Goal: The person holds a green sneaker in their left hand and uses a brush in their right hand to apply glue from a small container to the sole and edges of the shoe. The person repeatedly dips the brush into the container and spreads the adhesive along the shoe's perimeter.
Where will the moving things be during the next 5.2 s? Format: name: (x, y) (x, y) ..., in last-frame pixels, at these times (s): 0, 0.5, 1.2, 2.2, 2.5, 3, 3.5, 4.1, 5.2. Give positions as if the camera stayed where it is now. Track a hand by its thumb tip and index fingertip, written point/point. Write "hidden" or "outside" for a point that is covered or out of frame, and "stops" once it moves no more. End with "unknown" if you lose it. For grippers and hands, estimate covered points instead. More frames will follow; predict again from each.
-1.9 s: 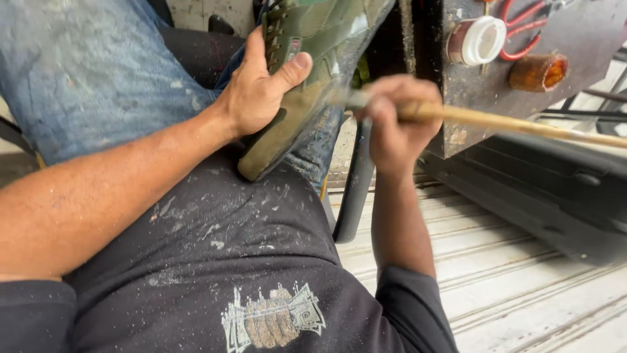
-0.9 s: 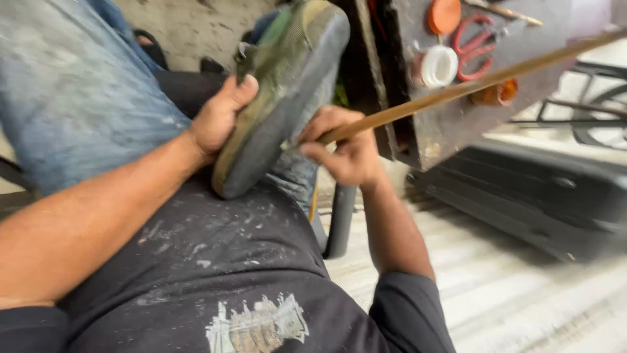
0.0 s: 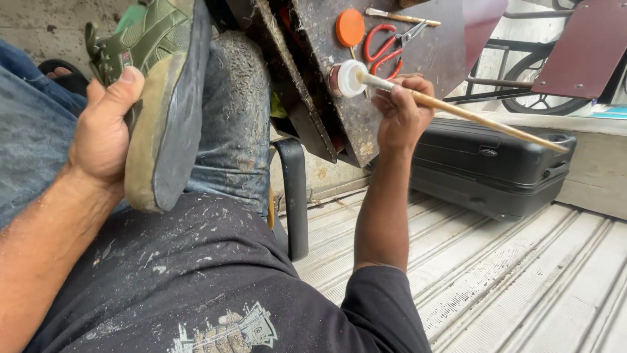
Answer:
green sneaker: (162, 98) (134, 51) (62, 18) (53, 16) (59, 18) (79, 30) (71, 28) (72, 28) (92, 42)
long wooden-handled brush: (460, 113) (415, 126) (238, 54) (224, 65) (229, 45) (268, 31) (264, 63) (268, 84) (262, 99)
left hand: (129, 71)/(127, 69) (107, 16)/(66, 37) outside/(11, 1) outside/(15, 8) outside/(17, 5) outside outside/(19, 4) outside/(22, 10) (84, 16)/(27, 10)
right hand: (394, 86)/(403, 84) (402, 107)/(391, 97) (165, 77)/(177, 63) (145, 100)/(159, 85) (138, 101)/(156, 86) (155, 53)/(175, 43) (148, 93)/(167, 82) (132, 137)/(161, 125) (136, 137)/(161, 129)

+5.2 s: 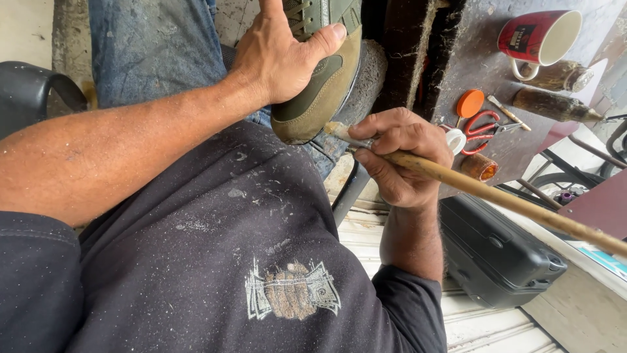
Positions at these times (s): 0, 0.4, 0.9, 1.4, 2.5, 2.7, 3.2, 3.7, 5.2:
long wooden-handled brush: (475, 187) (465, 224) (474, 200) (467, 213) (468, 199) (468, 187) (455, 175) (445, 205) (474, 148)
left hand: (339, 29)/outside (337, 28)/outside (338, 30)/outside (336, 30)/(286, 0) (337, 32)/outside (333, 27)/outside (327, 12)/outside (322, 4)/outside (327, 13)/outside
right hand: (358, 150)/(376, 154) (344, 161)/(356, 167) (357, 148)/(374, 156) (349, 158)/(362, 166) (349, 156)/(365, 160) (350, 156)/(368, 160) (382, 117)/(401, 123) (361, 133)/(384, 140) (383, 117)/(408, 118)

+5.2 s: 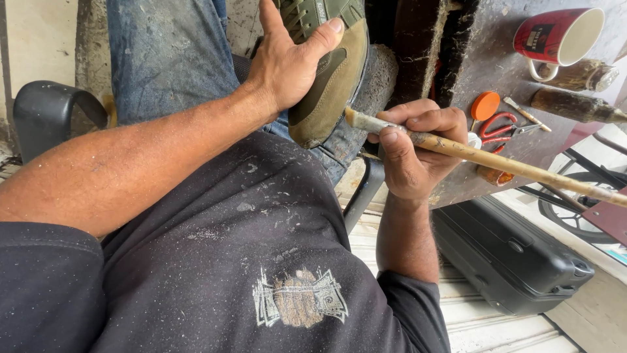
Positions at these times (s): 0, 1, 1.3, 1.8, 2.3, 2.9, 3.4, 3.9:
green sneaker: (328, 53) (323, 46) (322, 40) (319, 40) (319, 39) (324, 53) (341, 72) (328, 99)
long wooden-handled brush: (487, 159) (477, 222) (466, 230) (404, 239) (457, 233) (496, 179) (519, 206) (491, 236)
left hand: (335, 24)/outside (326, 16)/(256, 10) (323, 13)/(253, 12) (319, 13)/(250, 15) (318, 11)/(261, 12) (330, 21)/(263, 24) (344, 41)/(316, 28) (332, 63)/(318, 49)
right hand: (392, 128)/(417, 129) (360, 155)/(386, 162) (357, 152)/(381, 159) (322, 160)/(341, 170) (365, 145)/(392, 157) (387, 130)/(408, 135) (406, 123)/(430, 138) (363, 215)/(361, 214)

